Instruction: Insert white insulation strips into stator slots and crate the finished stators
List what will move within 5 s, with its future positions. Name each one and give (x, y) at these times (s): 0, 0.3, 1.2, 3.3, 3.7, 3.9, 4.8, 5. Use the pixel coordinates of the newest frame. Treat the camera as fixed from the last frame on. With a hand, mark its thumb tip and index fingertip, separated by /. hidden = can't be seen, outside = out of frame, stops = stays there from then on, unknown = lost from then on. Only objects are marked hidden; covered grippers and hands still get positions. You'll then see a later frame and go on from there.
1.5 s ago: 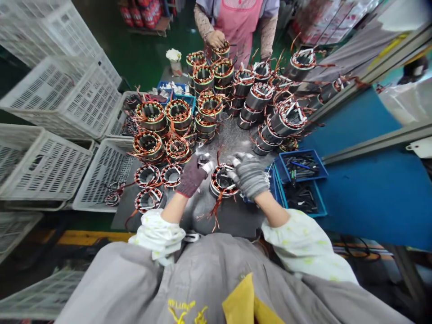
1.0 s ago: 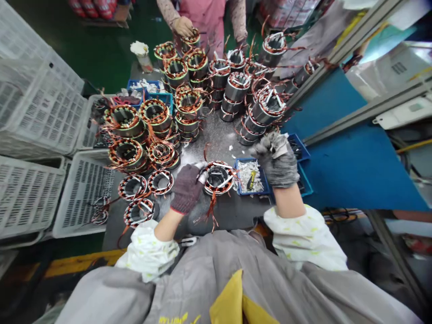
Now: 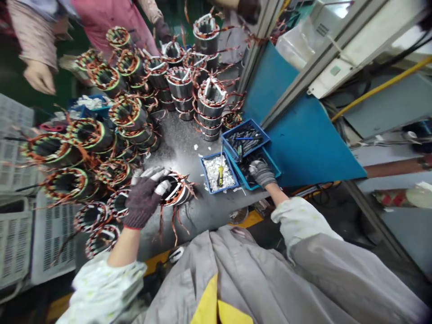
copper-wound stator with white insulation: (173, 189) (174, 190) (175, 190) (150, 174) (153, 179) stops
left hand: (167, 182)/(169, 171) (172, 180)/(171, 176) (173, 181)/(172, 176) (160, 180)/(155, 178) (169, 201)/(174, 189) (170, 193)/(169, 182) (167, 185)/(169, 183) (150, 188)/(152, 187)
right hand: (250, 169)/(251, 169) (224, 171)/(224, 168) (190, 174)/(189, 174) (219, 172)/(222, 183) (187, 201)/(182, 196) (175, 204)/(180, 199) (180, 181)/(184, 180) (179, 183)/(178, 177)

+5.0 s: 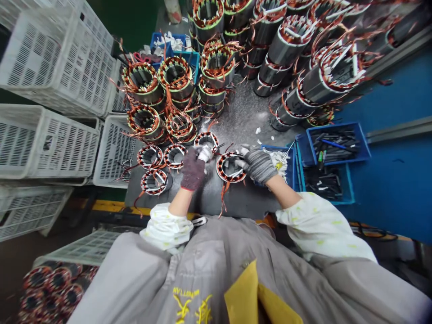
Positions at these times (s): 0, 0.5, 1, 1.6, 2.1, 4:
copper-wound stator with white insulation: (232, 167) (233, 167) (233, 167) (236, 162) (233, 168) (213, 164)
left hand: (210, 152)/(210, 151) (221, 165)/(217, 160) (230, 158)/(229, 155) (257, 161)/(256, 162) (231, 159)/(230, 155) (218, 170)/(211, 168)
right hand: (236, 159)/(234, 151) (257, 128)/(247, 142) (244, 148)/(245, 154) (314, 183)/(315, 183) (292, 172)/(285, 171) (316, 183)/(313, 184)

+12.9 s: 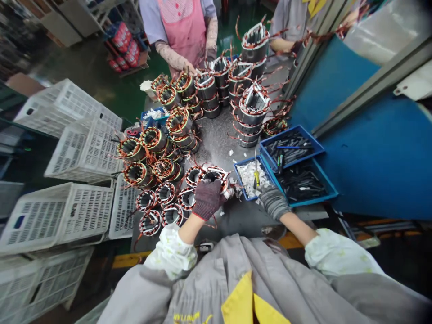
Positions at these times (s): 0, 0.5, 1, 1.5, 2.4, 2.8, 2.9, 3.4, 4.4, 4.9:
copper-wound stator with white insulation: (215, 182) (219, 180) (213, 183) (223, 190) stops
left hand: (229, 191)/(218, 189) (227, 194)/(217, 185) (221, 198)/(216, 191) (198, 195)/(198, 181) (212, 191)/(206, 188) (212, 190)/(206, 186) (212, 191)/(207, 186) (244, 179)/(241, 179) (224, 180)/(223, 174) (221, 179)/(221, 176)
right hand: (259, 199)/(254, 193) (249, 211)/(252, 213) (263, 203)/(258, 198) (269, 176)/(269, 172) (231, 172)/(229, 179) (213, 172)/(215, 175) (230, 156)/(226, 163) (245, 185)/(241, 184) (287, 158)/(283, 151) (252, 178)/(244, 175)

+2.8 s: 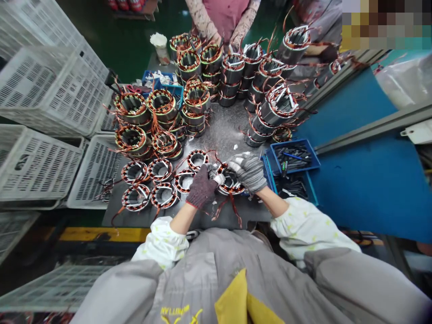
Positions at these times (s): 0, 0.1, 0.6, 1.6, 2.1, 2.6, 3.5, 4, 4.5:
copper-wound stator with white insulation: (231, 178) (231, 179) (233, 175) (234, 177) (235, 178) (233, 179) (232, 179) (230, 178) (221, 138)
left hand: (221, 176)/(214, 171) (220, 177)/(214, 171) (257, 173)/(251, 172) (239, 169)/(237, 163) (236, 168)/(234, 164) (236, 169)/(235, 164) (237, 167)/(233, 165) (244, 190)/(238, 182) (230, 149)/(221, 143)
right hand: (230, 158)/(228, 162) (256, 146)/(245, 153) (249, 179)/(245, 178) (294, 164)/(290, 158) (263, 174)/(255, 169) (266, 172)/(257, 169) (248, 155)/(241, 155) (256, 156)/(246, 156) (287, 194)/(287, 195)

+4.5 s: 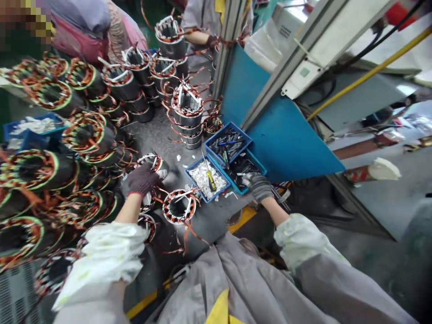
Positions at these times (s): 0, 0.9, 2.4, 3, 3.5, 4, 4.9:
left hand: (167, 174)/(156, 173) (181, 200)/(178, 199) (181, 200)/(177, 198) (181, 200)/(179, 197) (177, 200)/(174, 198) (172, 203)/(170, 196) (169, 214)/(165, 217)
right hand: (242, 181)/(243, 180) (201, 189)/(200, 190) (207, 186)/(203, 186) (193, 189)/(190, 193) unknown

